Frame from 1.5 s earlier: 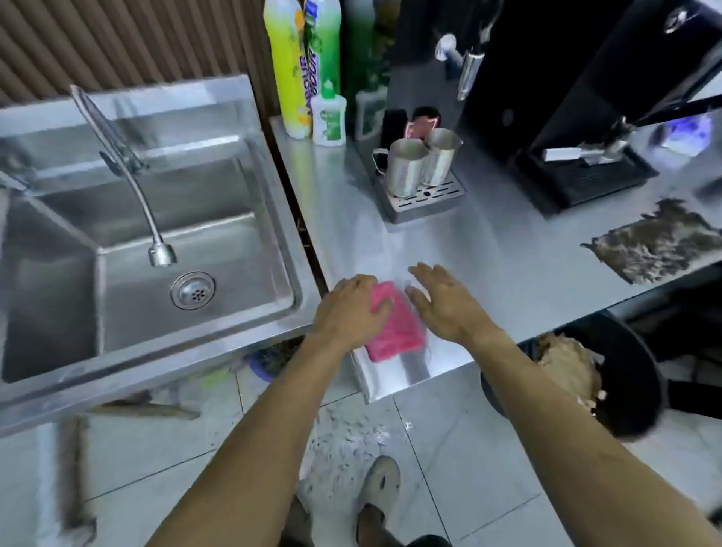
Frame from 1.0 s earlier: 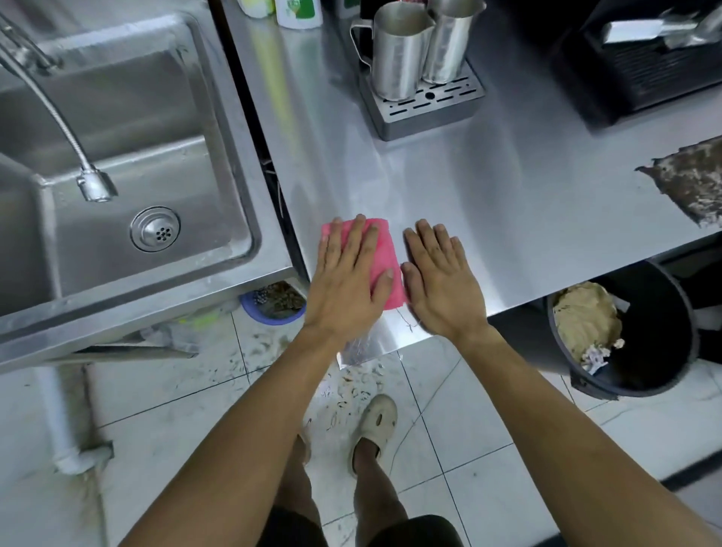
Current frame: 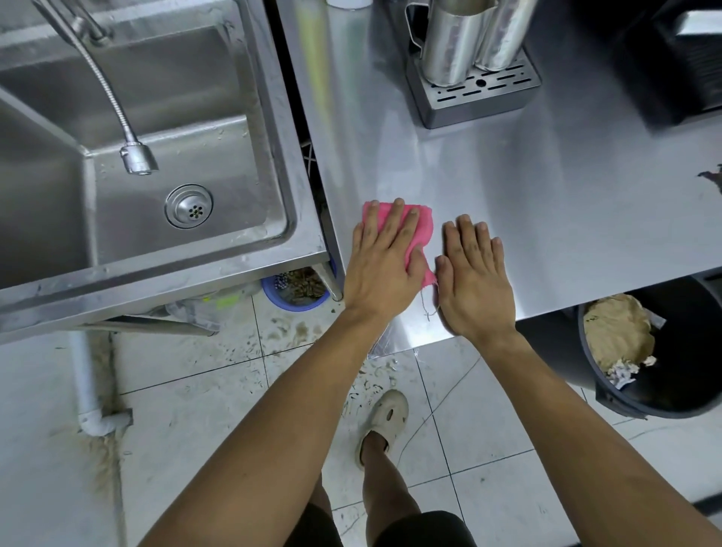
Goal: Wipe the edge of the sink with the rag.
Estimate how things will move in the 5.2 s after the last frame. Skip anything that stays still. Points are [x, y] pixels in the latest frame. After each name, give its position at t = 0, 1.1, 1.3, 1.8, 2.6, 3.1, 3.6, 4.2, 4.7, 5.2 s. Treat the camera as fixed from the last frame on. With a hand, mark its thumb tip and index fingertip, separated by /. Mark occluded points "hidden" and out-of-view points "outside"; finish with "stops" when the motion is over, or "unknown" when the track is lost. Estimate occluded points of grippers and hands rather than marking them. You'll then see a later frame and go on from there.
pink rag: [399, 241] [227, 226] [222, 248] [209, 247] [72, 285] [84, 275] [60, 288] [2, 291] outside outside
left hand: [413, 248]/[408, 210] [234, 227]/[228, 209] [247, 268]/[238, 235] [223, 266]/[219, 236] [83, 294]/[82, 265] [105, 279]/[99, 252] [79, 302]/[66, 268] [15, 302]/[17, 273] outside outside
right hand: [447, 259]/[456, 226] [289, 251]/[291, 216] [282, 257]/[286, 217] [280, 252]/[283, 216] [189, 270]/[187, 234] [145, 214]/[156, 224] [139, 296]/[136, 258] [128, 286]/[131, 248] [62, 307]/[66, 271] [37, 310]/[41, 277]

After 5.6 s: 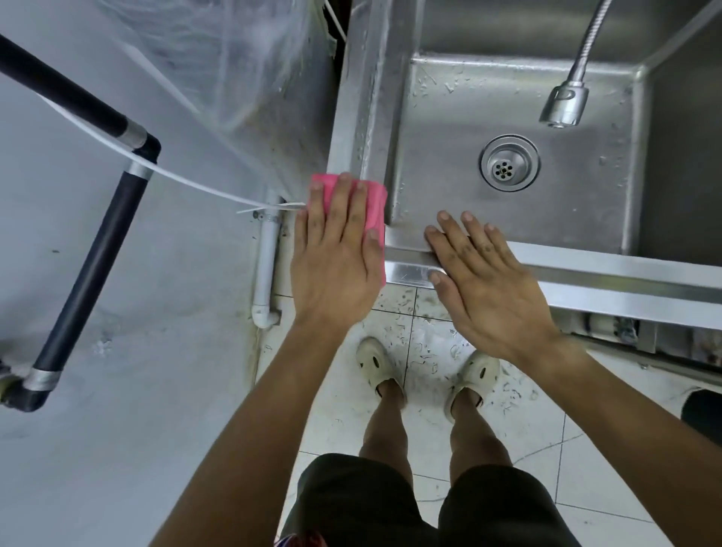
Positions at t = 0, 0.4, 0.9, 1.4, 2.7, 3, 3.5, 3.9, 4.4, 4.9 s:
pink rag: [349, 220] [356, 174] [355, 177] [373, 59] [369, 19] [375, 5] outside outside outside outside
left hand: [369, 225]/[353, 178] [369, 190]/[367, 141] [368, 198]/[369, 153] [382, 77]/[383, 30] [382, 146]/[366, 106] [384, 142]/[367, 102] [387, 101]/[369, 61] [390, 78]/[373, 44] [392, 52]/[373, 10] [392, 50]/[376, 4]
right hand: [440, 271]/[440, 224] [410, 269]/[406, 226] [409, 269]/[405, 225] [372, 243]/[386, 198] [373, 55]/[346, 24] [366, 22]/outside outside outside outside outside

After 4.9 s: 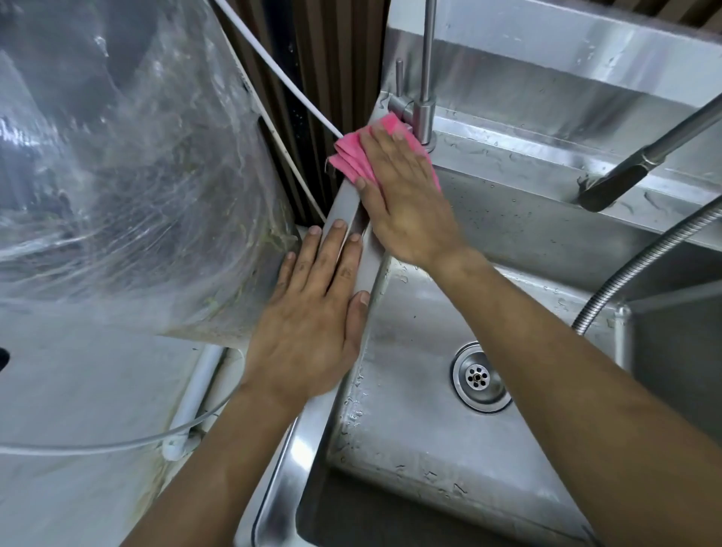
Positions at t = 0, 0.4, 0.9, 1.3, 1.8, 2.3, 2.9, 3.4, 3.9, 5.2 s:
pink rag: [382, 155] [385, 154] [514, 146] [482, 10] [399, 3] [403, 32] [458, 26] [555, 65] [590, 57] [475, 144]
left hand: [359, 290]/[351, 234] [360, 291]/[352, 237] [360, 291]/[354, 236] [397, 208]/[386, 161] [395, 210]/[386, 161] [402, 188]/[395, 145] [400, 177]/[396, 137] [405, 179]/[402, 136] [408, 182]/[407, 138] [405, 184]/[404, 141]
right hand: [362, 178]/[370, 132] [371, 173]/[374, 133] [544, 130]/[532, 109] [452, 71]/outside [408, 66]/[372, 9] [420, 86]/[378, 46] [455, 86]/[436, 29] [512, 83]/[559, 20] [565, 68]/[636, 15] [460, 165]/[484, 127]

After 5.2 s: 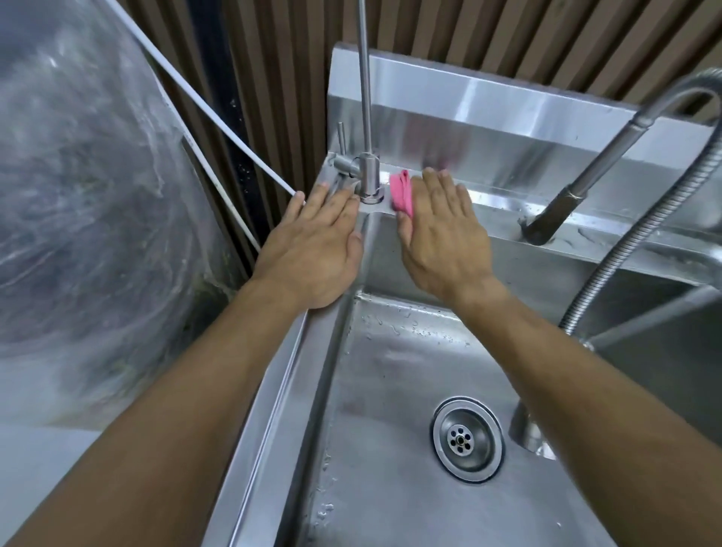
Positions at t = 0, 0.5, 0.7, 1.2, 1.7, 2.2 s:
pink rag: [420, 193] [442, 201] [428, 207] [424, 203] [424, 205] [414, 168]
right hand: [408, 212]/[426, 179] [429, 212]/[443, 185] [391, 187]/[407, 168] [388, 189]/[414, 164] [378, 222]/[403, 171] [413, 162]/[435, 134]

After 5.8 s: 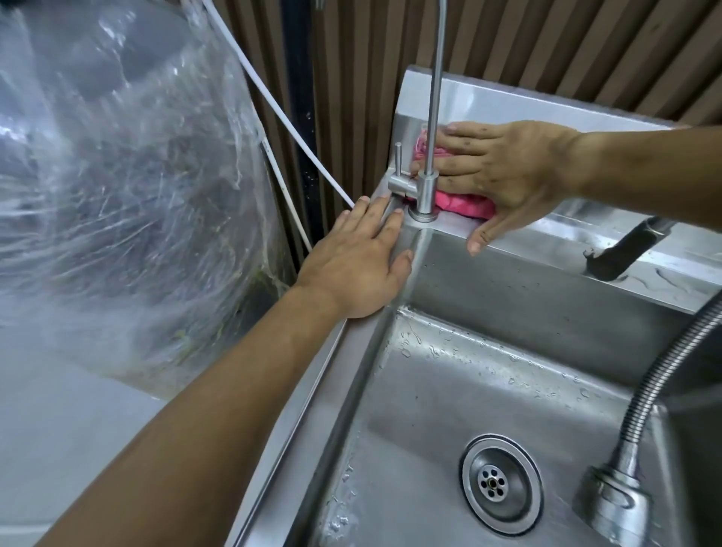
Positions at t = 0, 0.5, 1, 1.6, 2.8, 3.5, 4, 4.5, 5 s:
pink rag: hidden hidden [455, 178] [479, 210] [548, 236] [552, 111] [611, 132] [612, 145] [612, 211]
left hand: [408, 247]/[399, 201] [407, 245]/[397, 200] [409, 246]/[399, 200] [405, 247]/[397, 204] [407, 244]/[405, 203] [411, 243]/[406, 205] [411, 244]/[406, 208] [434, 226]/[445, 198] [548, 160]/[566, 93]

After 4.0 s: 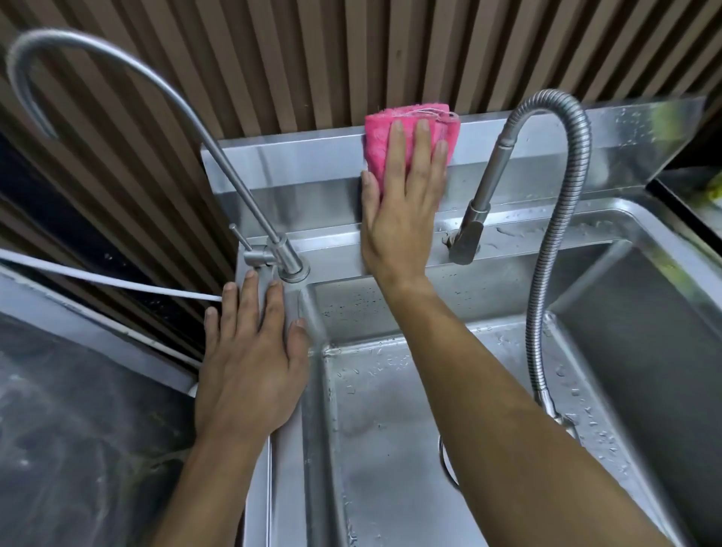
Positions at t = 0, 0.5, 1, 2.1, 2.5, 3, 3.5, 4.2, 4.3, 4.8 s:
pink rag: [411, 144] [417, 153] [440, 233] [528, 118] [633, 107] [676, 99] [566, 123] [482, 190] [489, 192] hidden
left hand: [295, 320]/[275, 277] [306, 300]/[304, 260] [375, 182]/[360, 122] [448, 163]/[452, 107] [435, 173]/[444, 107] [446, 166]/[446, 108] [422, 169]/[439, 117] [403, 178]/[415, 122] [403, 177]/[416, 121] unknown
right hand: [372, 170]/[404, 129] [389, 169]/[418, 130] [455, 225]/[458, 185] [477, 156]/[497, 107] [607, 108]/[612, 83] [675, 98]/[696, 92] [557, 160]/[559, 112] [498, 224]/[462, 191] [510, 221]/[476, 186] unknown

